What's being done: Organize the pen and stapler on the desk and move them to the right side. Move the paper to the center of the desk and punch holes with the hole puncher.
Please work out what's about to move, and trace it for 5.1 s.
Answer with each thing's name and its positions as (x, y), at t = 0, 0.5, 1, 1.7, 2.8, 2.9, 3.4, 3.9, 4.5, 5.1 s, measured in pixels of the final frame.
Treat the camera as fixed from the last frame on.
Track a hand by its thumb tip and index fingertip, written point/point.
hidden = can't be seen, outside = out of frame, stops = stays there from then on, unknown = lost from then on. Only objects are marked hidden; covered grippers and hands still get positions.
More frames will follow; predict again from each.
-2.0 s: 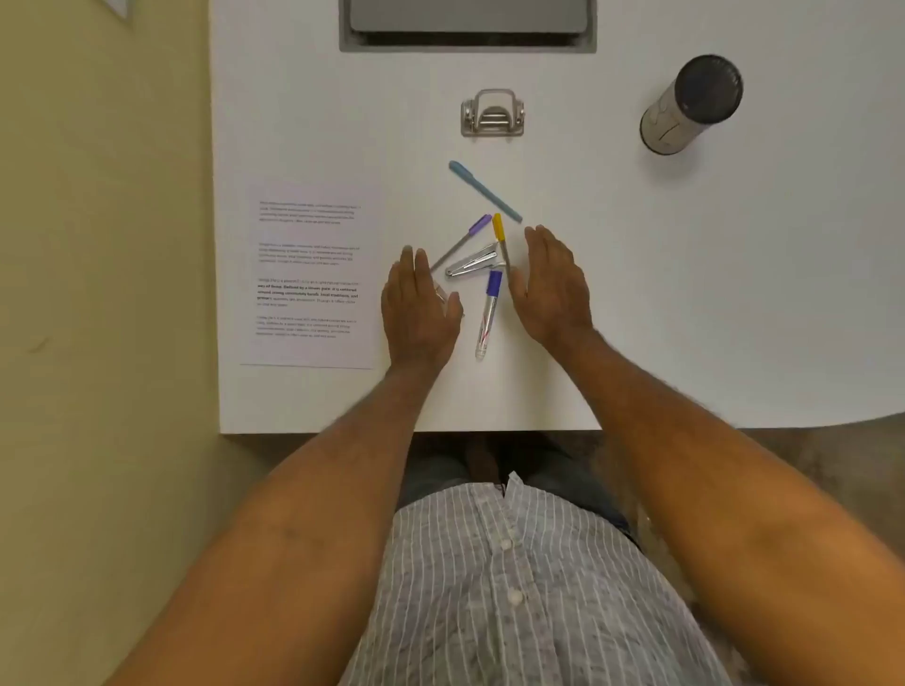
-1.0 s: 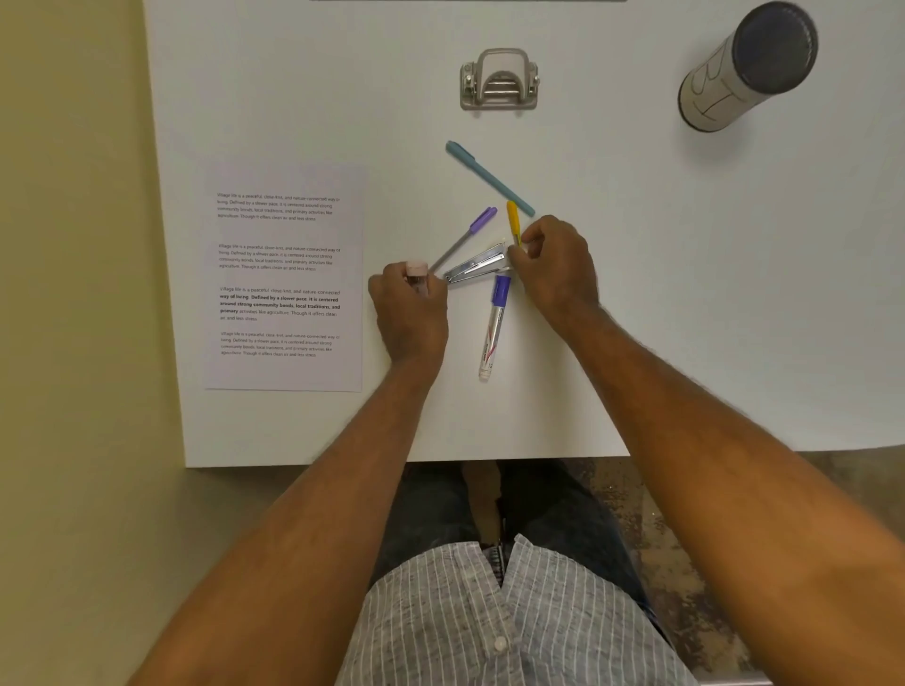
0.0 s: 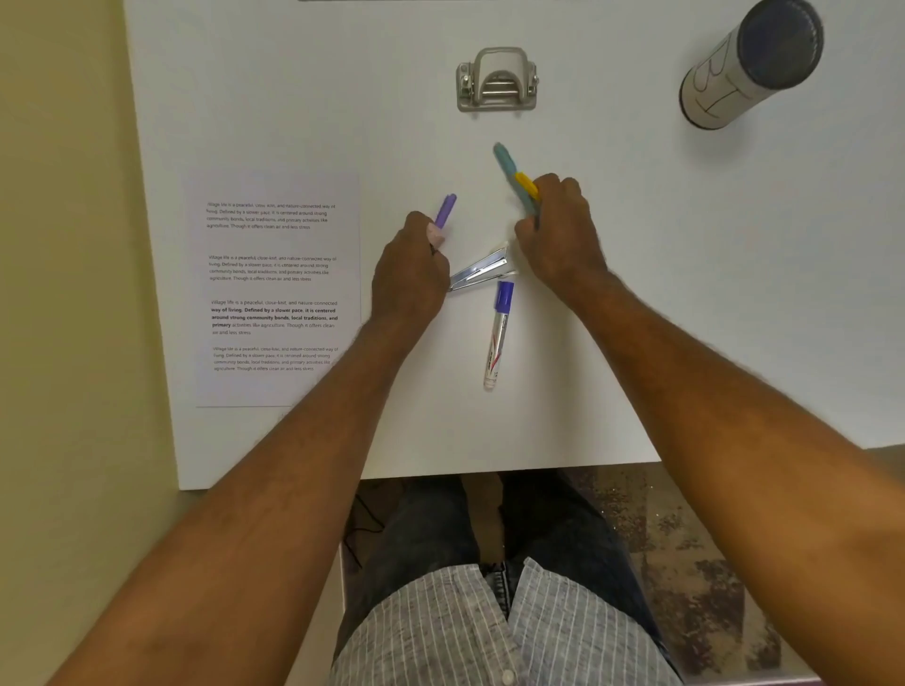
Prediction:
teal pen: (515, 177) (524, 286) (590, 262) (774, 172) (781, 180) stops
yellow pen: (530, 188) (536, 296) (599, 274) (784, 185) (780, 206) (781, 207) (781, 213) (788, 214) (778, 233) (778, 233)
purple pen: (441, 219) (479, 244) (544, 230) (739, 159) (721, 180) (725, 181) (732, 187) (737, 189) stops
blue-capped white marker: (498, 334) (498, 329) (581, 283) (772, 173) (756, 208) (759, 208) (764, 208) stops
silver stapler: (481, 270) (488, 267) (563, 236) (756, 164) (747, 181) (750, 181) stops
small clear container with pink lid: (436, 236) (467, 259) (535, 251) (734, 177) hidden hidden (745, 221) (744, 234) (736, 238) (736, 238)
left hand: (433, 251)/(430, 240) (485, 279)/(462, 267) (555, 257)/(536, 268) (757, 180)/(723, 187) (755, 206)/(716, 195) (761, 209)/(725, 199) (770, 210)/(733, 203) (758, 209)/(721, 195) (534, 241)/(521, 224) (304, 305)/(283, 282)
right hand: (537, 215)/(539, 205) (501, 309)/(524, 312) (581, 284)/(586, 295) (780, 194)/(774, 195) (767, 208)/(788, 189) (768, 208)/(784, 192) (770, 212)/(790, 194) (766, 216)/(802, 191) (602, 242)/(615, 205) (364, 246)/(367, 201)

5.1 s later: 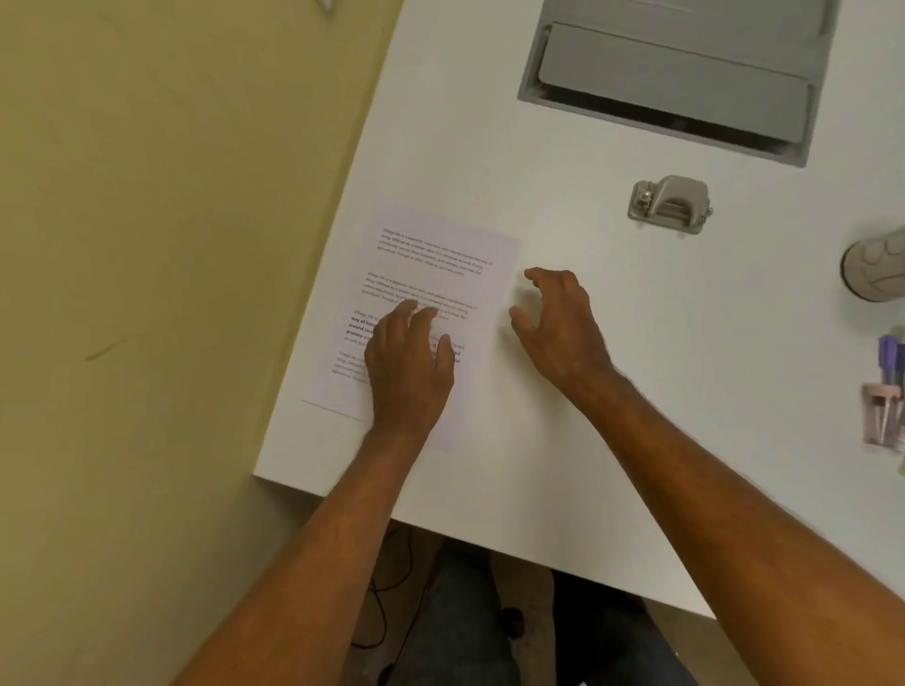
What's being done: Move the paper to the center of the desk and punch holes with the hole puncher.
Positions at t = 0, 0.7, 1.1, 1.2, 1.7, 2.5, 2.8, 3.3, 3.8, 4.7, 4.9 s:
printed lavender paper sheets: (413, 318) (410, 314) (413, 315) (413, 316) (415, 318) (583, 325) (618, 336) (639, 334) (648, 322) (650, 297) (650, 292)
left hand: (441, 340)/(428, 314) (442, 342)/(411, 309) (442, 343)/(411, 309) (441, 342)/(411, 308) (440, 342)/(413, 308) (482, 330)/(445, 311) (527, 325)/(537, 313) (555, 290)/(568, 285) (681, 172)/(670, 161) (693, 183)/(679, 187) (694, 185)/(679, 188)
right hand: (516, 306)/(530, 268) (473, 245)/(506, 231) (486, 242)/(504, 236) (492, 258)/(493, 253) (479, 295)/(473, 292) (636, 371)/(637, 370) (664, 394)/(662, 389) (653, 390)/(667, 380) (662, 374)/(673, 367) (658, 347)/(664, 343) (658, 342)/(668, 339)

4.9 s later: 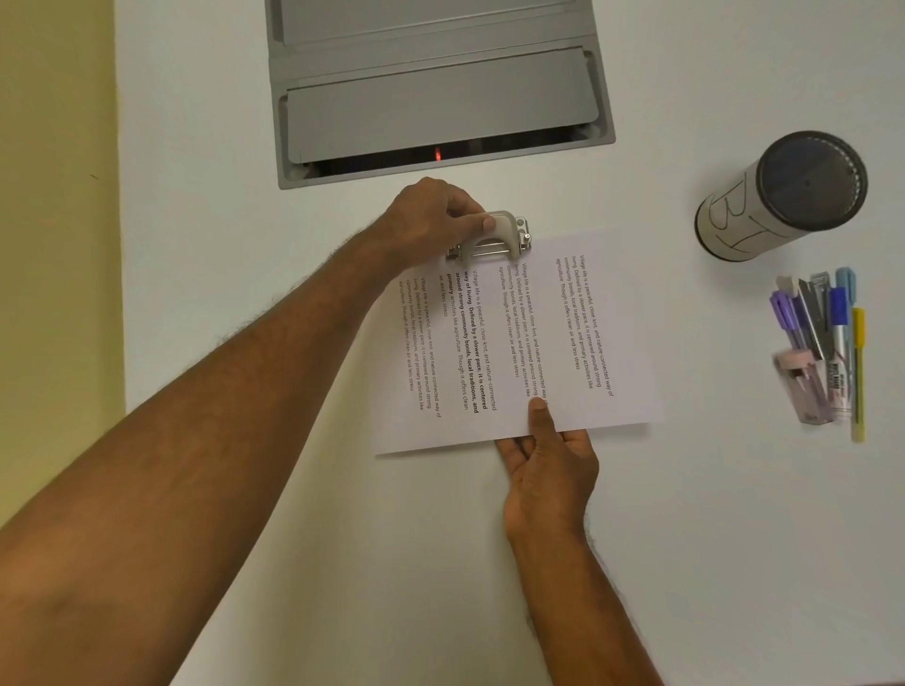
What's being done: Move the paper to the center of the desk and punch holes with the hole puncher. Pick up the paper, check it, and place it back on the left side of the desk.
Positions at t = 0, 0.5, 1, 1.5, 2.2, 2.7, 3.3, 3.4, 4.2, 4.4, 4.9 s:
printed lavender paper sheets: (509, 342) (505, 335) (504, 335) (505, 334) (503, 333) (499, 359) (501, 378) (503, 381) (489, 402) (482, 422) (489, 428)
left hand: (495, 219)/(488, 221) (494, 221)/(486, 228) (490, 218)/(481, 224) (491, 222)/(472, 221) (492, 219)/(476, 229) (491, 219)/(476, 230) (491, 219)/(477, 228) (486, 210)/(474, 224) (370, 411)/(368, 390) (384, 441)/(381, 418) (372, 436)/(376, 409)
right hand: (532, 404)/(543, 393) (527, 396)/(539, 385) (525, 396)/(535, 386) (528, 397)/(537, 389) (525, 397)/(539, 382) (524, 429)/(536, 412) (527, 446)/(539, 427) (529, 447)/(540, 429) (550, 463)/(552, 433) (540, 484)/(544, 450) (641, 424)/(634, 401)

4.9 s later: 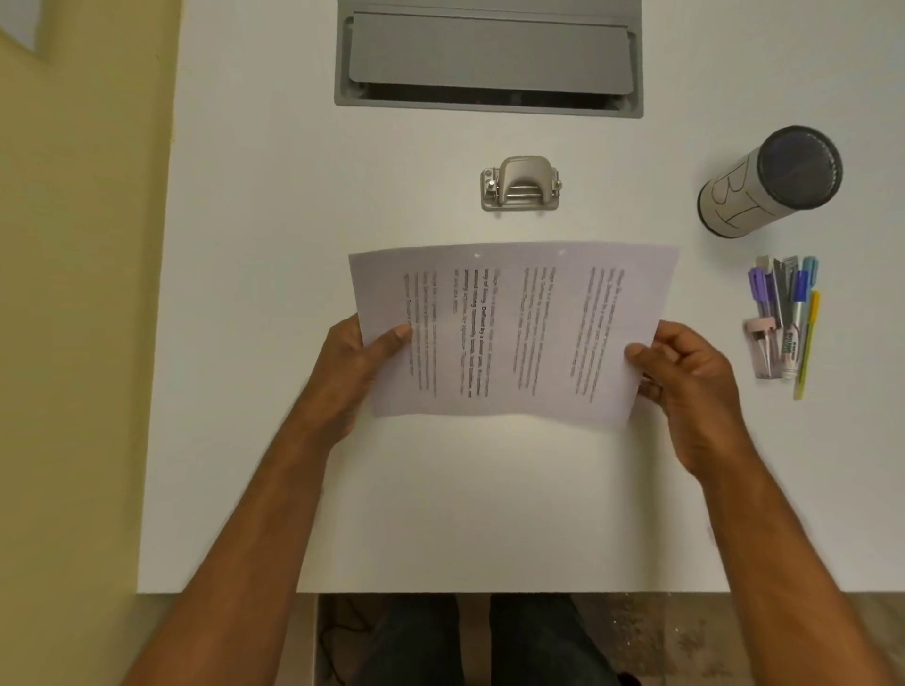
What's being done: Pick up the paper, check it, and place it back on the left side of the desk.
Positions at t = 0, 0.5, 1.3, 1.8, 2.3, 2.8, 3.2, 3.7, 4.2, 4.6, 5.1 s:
printed lavender paper sheets: (509, 332) (545, 320) (544, 294) (543, 298) (556, 302) (545, 296) (534, 274) (557, 262) (547, 247) (541, 213) (542, 252)
left hand: (408, 323)/(411, 305) (418, 340)/(435, 311) (423, 322)/(418, 293) (418, 314)/(417, 284) (429, 315)/(433, 287) (425, 308)/(426, 281) (405, 311)/(410, 288) (469, 368)/(455, 335) (415, 277)/(423, 243) (423, 241)/(437, 208) (431, 271)/(439, 248)
right hand: (635, 346)/(633, 324) (643, 342)/(660, 310) (662, 324)/(684, 292) (648, 331)/(669, 296) (640, 328)/(669, 296) (636, 322)/(658, 295) (687, 314)/(693, 293) (576, 334)/(588, 302) (586, 309)/(590, 272) (593, 260)/(638, 208) (580, 276)/(610, 233)

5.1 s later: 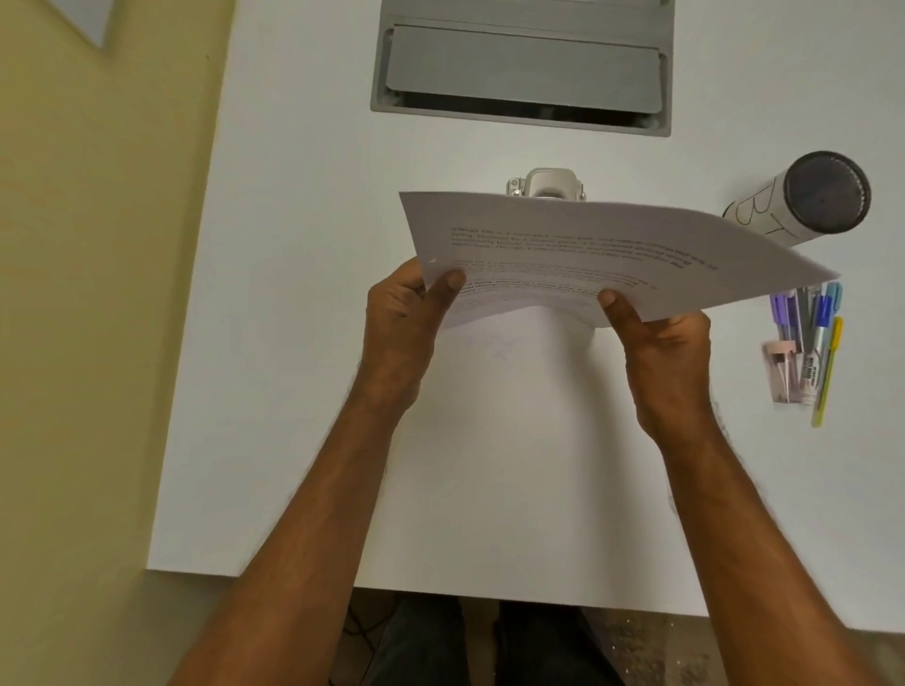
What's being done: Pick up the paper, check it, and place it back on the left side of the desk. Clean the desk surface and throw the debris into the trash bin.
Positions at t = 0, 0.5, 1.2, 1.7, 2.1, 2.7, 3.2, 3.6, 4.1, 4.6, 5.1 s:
printed lavender paper sheets: (566, 259) (495, 217) (359, 309) (300, 335) (295, 341) (295, 338) (287, 335) stops
left hand: (456, 272)/(465, 251) (380, 266)/(390, 254) (260, 320)/(277, 325) (205, 327)/(216, 339) (236, 345)/(190, 320) (238, 348)/(201, 326) (316, 349)/(290, 319) (471, 370)/(439, 321) (540, 362)/(525, 314) (473, 332)/(455, 287) (498, 347)/(475, 296)
right hand: (601, 285)/(634, 243) (549, 272)/(550, 251) (407, 333)/(406, 310) (361, 350)/(350, 354) (356, 353)/(365, 327) (361, 363)/(361, 332) (399, 356)/(405, 323) (538, 376)/(573, 339) (561, 370)/(582, 332) (524, 317)/(528, 270) (583, 377)/(604, 337)

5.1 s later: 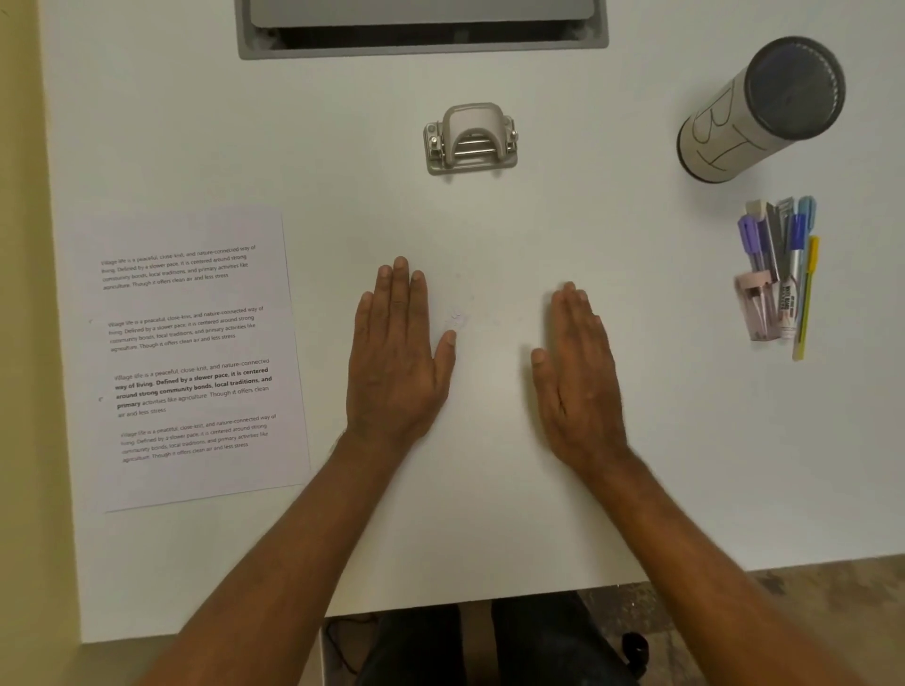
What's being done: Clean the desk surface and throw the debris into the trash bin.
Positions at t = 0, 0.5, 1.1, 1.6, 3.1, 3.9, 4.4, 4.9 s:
tiny paper scraps: (460, 320) hidden hidden hidden hidden (517, 299) (522, 300) (558, 288)
left hand: (442, 328)/(407, 273) (458, 305)/(435, 248) (415, 328)/(387, 274) (415, 331)/(391, 273) (469, 316)/(448, 256) (483, 296)/(461, 236) stops
right hand: (542, 349)/(561, 298) (526, 351)/(553, 299) (467, 261)/(494, 210) (449, 317)/(454, 258) (523, 306)/(517, 253) (560, 329)/(538, 288) (555, 305)/(535, 304) (576, 288)/(577, 276)

